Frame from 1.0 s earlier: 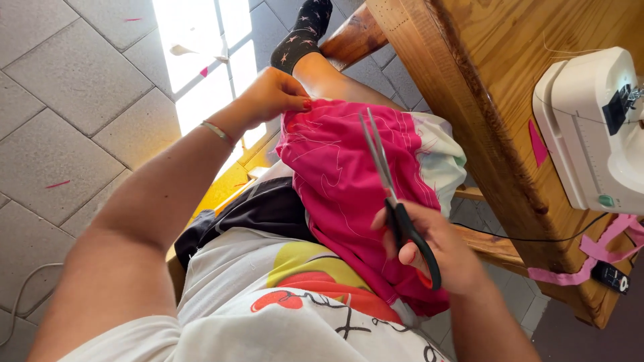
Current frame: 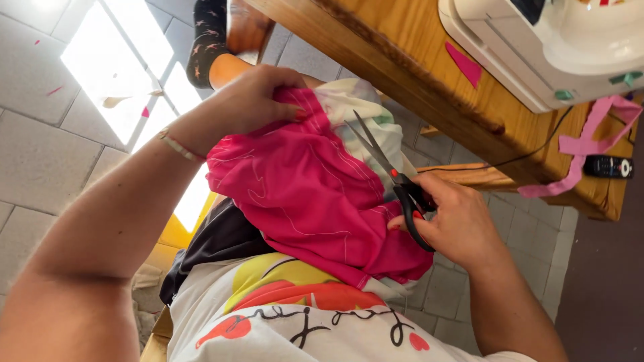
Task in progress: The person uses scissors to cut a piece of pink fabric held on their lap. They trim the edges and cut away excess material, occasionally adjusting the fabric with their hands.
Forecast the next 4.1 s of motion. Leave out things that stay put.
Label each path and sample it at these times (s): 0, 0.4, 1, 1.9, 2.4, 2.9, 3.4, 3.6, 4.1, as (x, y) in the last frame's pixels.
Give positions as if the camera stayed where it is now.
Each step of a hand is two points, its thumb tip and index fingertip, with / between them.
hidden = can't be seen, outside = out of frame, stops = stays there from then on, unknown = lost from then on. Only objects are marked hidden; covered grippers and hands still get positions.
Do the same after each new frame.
black-handled scissors: (395, 176) (409, 178) (403, 183) (409, 201) (405, 202) (400, 199) stops
pink and pale floral fabric garment: (317, 186) (332, 192) (337, 188) (354, 191) (363, 194) (363, 194) (358, 194) stops
left hand: (298, 112)/(302, 98) (329, 175)/(349, 134) (317, 122)/(321, 124) (336, 156)/(347, 151) (341, 145)/(343, 149) (344, 143)/(343, 151) (347, 153)/(347, 154) (346, 151)/(346, 154) (343, 147)/(344, 149)
right hand: (388, 224)/(409, 191) (378, 201)/(394, 184) (397, 219)/(419, 191) (423, 229)/(425, 203) (416, 229)/(414, 202) (419, 224)/(415, 204) (408, 233)/(409, 202) stops

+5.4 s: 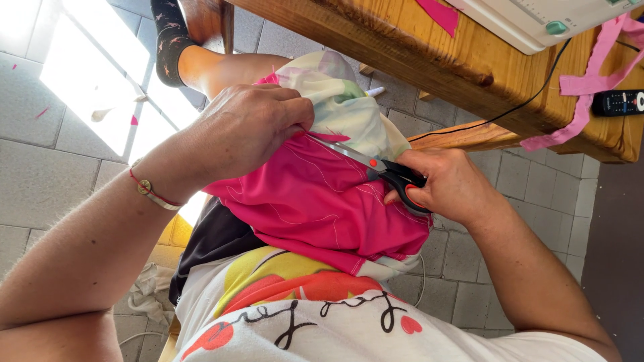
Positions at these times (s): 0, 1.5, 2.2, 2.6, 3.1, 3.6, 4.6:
black-handled scissors: (374, 164) (358, 150) (357, 151) (353, 149) (350, 146) (351, 149) (380, 159)
pink and pale floral fabric garment: (320, 176) (303, 175) (303, 177) (302, 176) (303, 176) (302, 176) (310, 175)
left hand: (299, 125)/(298, 129) (251, 112)/(258, 117) (281, 136)/(279, 120) (270, 126)/(274, 119) (268, 121)/(275, 114) (267, 120)/(273, 116) (315, 133)/(311, 112)
right hand: (412, 186)/(402, 178) (376, 184)/(387, 162) (373, 187)/(380, 160) (380, 175)/(366, 147) (380, 171)/(367, 149) (380, 177)/(368, 155) (380, 194)/(396, 168)

